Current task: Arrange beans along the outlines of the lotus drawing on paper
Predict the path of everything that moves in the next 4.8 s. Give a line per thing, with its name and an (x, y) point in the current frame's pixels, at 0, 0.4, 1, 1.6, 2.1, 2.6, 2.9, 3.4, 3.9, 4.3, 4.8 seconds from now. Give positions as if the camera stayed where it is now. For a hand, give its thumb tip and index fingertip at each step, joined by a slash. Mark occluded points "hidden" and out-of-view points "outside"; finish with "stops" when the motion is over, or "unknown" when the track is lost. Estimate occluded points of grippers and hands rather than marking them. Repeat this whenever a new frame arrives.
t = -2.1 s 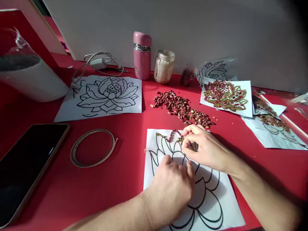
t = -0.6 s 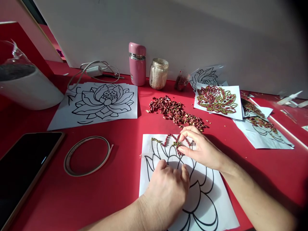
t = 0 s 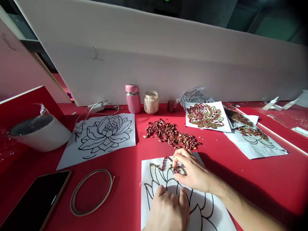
small red bean: hidden hidden hidden hidden (173, 135) (182, 136) (183, 161) (179, 176) (179, 176) (180, 175) (179, 177)
left hand: (182, 201)/(185, 190) (181, 197)/(184, 189) (180, 194)/(183, 188) (180, 194)/(184, 187) (178, 193)/(183, 187) (179, 199)/(184, 187) (180, 203)/(186, 189) (183, 203)/(183, 198) (182, 205)/(183, 194) (181, 203)/(184, 193) (181, 204)/(184, 196)
right hand: (181, 173)/(177, 169) (183, 154)/(180, 148) (176, 134)/(174, 137) (176, 135)/(173, 136) (174, 135)/(174, 137) (183, 136)/(184, 139) (188, 165)/(187, 165) (184, 179)/(181, 179) (183, 179)/(181, 180) (186, 179)/(184, 176) (183, 179)/(182, 179)

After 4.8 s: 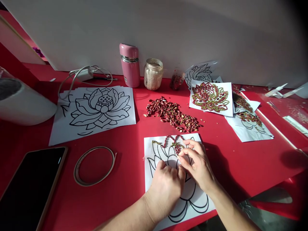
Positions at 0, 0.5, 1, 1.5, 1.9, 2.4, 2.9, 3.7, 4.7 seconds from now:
left hand: (179, 175)/(181, 170) (179, 175)/(180, 171) (179, 175)/(180, 171) (179, 174)/(182, 167) (178, 175)/(180, 173) (176, 175)/(182, 166) (178, 174)/(183, 167) (181, 178)/(182, 173) (184, 179)/(183, 174)
right hand: (182, 157)/(181, 156) (182, 157)/(180, 157) (182, 157)/(180, 158) (184, 157)/(182, 157) (182, 157)/(180, 157) (204, 143)/(206, 141) (230, 136)/(226, 132) (180, 152)/(176, 136) (202, 131)/(200, 124)

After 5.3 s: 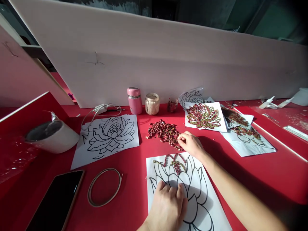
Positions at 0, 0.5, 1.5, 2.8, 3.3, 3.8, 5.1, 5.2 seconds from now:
small red bean: (178, 139) (180, 137) (175, 162) (174, 161) hidden hidden hidden hidden
left hand: (183, 196)/(184, 184) (182, 195)/(182, 184) (178, 191)/(177, 180) stops
right hand: (180, 139)/(180, 142) (182, 137)/(181, 139) (178, 163)/(177, 163) (177, 161)/(176, 159) (179, 157)/(178, 153) (180, 138)/(177, 137) (172, 132)/(171, 134) (172, 133)/(172, 135)

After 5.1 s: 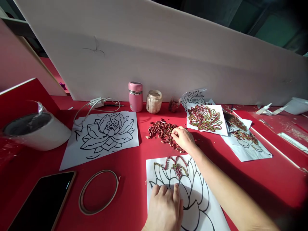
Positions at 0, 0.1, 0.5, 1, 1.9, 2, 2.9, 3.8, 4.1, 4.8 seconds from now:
small red bean: (172, 134) (172, 134) (184, 137) (177, 169) (180, 166) hidden hidden hidden hidden hidden
small red bean: hidden hidden hidden hidden hidden hidden (185, 139) (178, 132) (179, 164) (176, 172)
left hand: (179, 198)/(179, 183) (179, 198)/(179, 183) (178, 198)/(180, 185) (180, 198)/(179, 185) (180, 198)/(179, 184) (180, 198)/(179, 184) (179, 198)/(179, 185) (180, 199)/(180, 184) (180, 198)/(179, 184) (179, 200)/(179, 191)
right hand: (173, 134)/(173, 136) (174, 135)/(174, 137) (186, 137)/(186, 140) (180, 171)/(179, 172) (184, 166)/(182, 166) (186, 164)/(185, 164) (186, 142)/(185, 138) (179, 134)/(178, 135) (182, 167)/(181, 167) (179, 173)/(179, 175)

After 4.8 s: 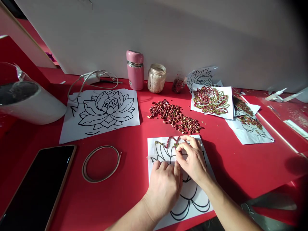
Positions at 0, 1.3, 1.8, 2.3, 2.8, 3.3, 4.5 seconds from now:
small red bean: hidden hidden hidden (185, 121) (179, 125) (181, 124) (178, 150)
left hand: (178, 174)/(178, 167) (177, 172)/(179, 161) stops
right hand: (179, 151)/(179, 153) (187, 140)/(184, 135) (181, 123)/(180, 126) (187, 122)/(185, 125) (182, 126)/(181, 128) (184, 124)/(182, 126) (181, 152)/(182, 150)

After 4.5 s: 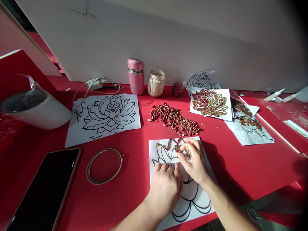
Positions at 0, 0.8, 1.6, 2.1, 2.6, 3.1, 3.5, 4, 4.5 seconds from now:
small red bean: hidden hidden (183, 136) (177, 156) (182, 154) (179, 153) (178, 153) (178, 153) (181, 156)
right hand: (181, 153)/(182, 151) (186, 134)/(183, 131) (186, 136)/(185, 137) (181, 157)/(180, 158) (187, 152)/(187, 151) (183, 154)/(182, 151) (182, 155)/(180, 152) (182, 156)/(179, 151) (186, 150)/(182, 150)

